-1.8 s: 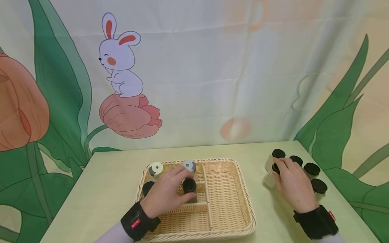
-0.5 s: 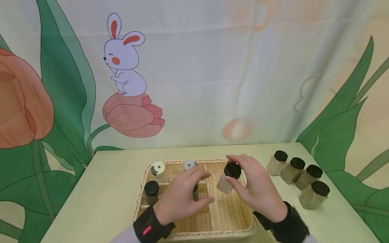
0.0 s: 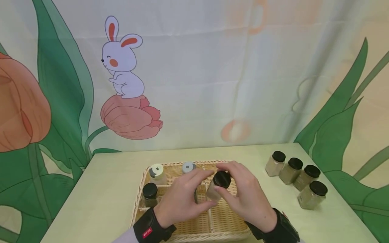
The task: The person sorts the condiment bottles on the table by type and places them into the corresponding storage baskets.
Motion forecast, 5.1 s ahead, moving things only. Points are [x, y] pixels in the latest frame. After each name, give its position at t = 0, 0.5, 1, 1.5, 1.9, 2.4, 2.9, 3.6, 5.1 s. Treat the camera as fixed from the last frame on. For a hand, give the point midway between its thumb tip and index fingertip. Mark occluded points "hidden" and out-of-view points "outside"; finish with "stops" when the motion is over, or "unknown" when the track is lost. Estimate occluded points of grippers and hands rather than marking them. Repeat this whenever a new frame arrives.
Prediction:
black-lidded jar of pale powder: [218, 185] [215, 188] [215, 190] [214, 191] [214, 193] [213, 193] [209, 192] [199, 196] [164, 211]
left hand: [215, 185] [219, 186] [218, 187] [216, 188] [215, 188] [215, 188] [211, 187] [203, 189] [171, 204]
right hand: [214, 175] [210, 179] [210, 181] [208, 183] [208, 183] [206, 185] [205, 187] [212, 178] [261, 152]

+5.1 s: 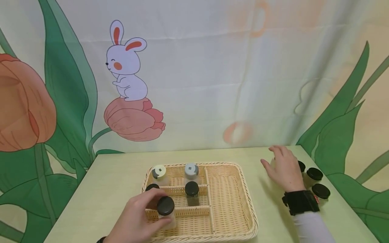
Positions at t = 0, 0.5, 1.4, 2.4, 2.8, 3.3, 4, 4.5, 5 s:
black-lidded jar of pale powder: [167, 212] [156, 217] [148, 223] stops
black-lidded jar of pale powder: [275, 166] [275, 166] [275, 166] [275, 166] [275, 166] [275, 166] [272, 166] [272, 163] [268, 162]
left hand: [173, 205] [164, 211] [156, 215] [155, 213] [155, 213] [155, 212] [155, 211] [155, 209] [162, 205]
right hand: [263, 154] [267, 155] [271, 155] [272, 155] [272, 155] [272, 155] [270, 155] [267, 152] [262, 151]

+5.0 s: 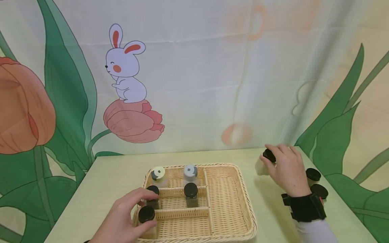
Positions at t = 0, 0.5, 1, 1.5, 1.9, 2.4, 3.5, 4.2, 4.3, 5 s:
black-lidded jar of pale powder: [265, 161] [256, 165] [241, 177] [226, 194] [215, 206] [209, 211] [205, 212] [201, 211] [200, 211] [198, 212]
left hand: [161, 206] [176, 203] [198, 202] [207, 202] [212, 205] [216, 206] [212, 206] [208, 205] [207, 205] [205, 207]
right hand: [261, 151] [251, 155] [234, 165] [218, 179] [207, 191] [201, 196] [198, 197] [197, 198] [198, 197] [233, 189]

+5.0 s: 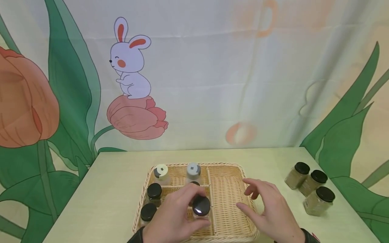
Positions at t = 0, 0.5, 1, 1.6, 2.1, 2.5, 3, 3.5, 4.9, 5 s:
black-lidded jar of pale powder: [201, 211] [198, 213] [197, 215] [196, 218] stops
left hand: [208, 207] [205, 208] [203, 210] [202, 213] [202, 216] [202, 218] [203, 220] [203, 217] stops
right hand: [237, 189] [270, 185] [296, 181] [307, 180] [308, 181] [308, 182] [312, 183] [312, 183] [313, 188] [313, 188]

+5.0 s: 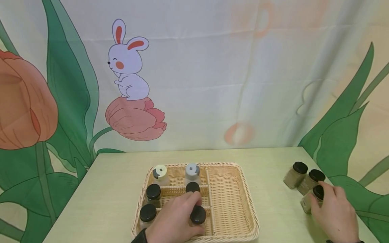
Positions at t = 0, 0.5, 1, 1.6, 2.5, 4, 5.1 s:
black-lidded labeled jar of tan spice: [311, 199] [311, 200] [309, 199] [295, 188] [239, 171] [227, 175] [226, 181]
left hand: [204, 216] [204, 216] [204, 214] [203, 214] [205, 211] [209, 200] [224, 172]
right hand: [311, 187] [310, 186] [308, 186] [291, 177] [233, 163] [222, 168] [226, 160]

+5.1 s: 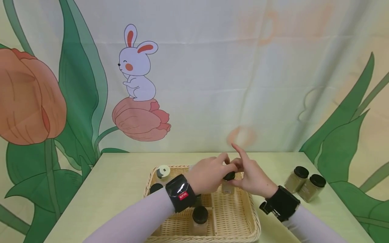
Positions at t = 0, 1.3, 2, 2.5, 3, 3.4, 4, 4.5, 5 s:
right hand: [228, 162] [237, 171] [275, 165] [291, 166] stops

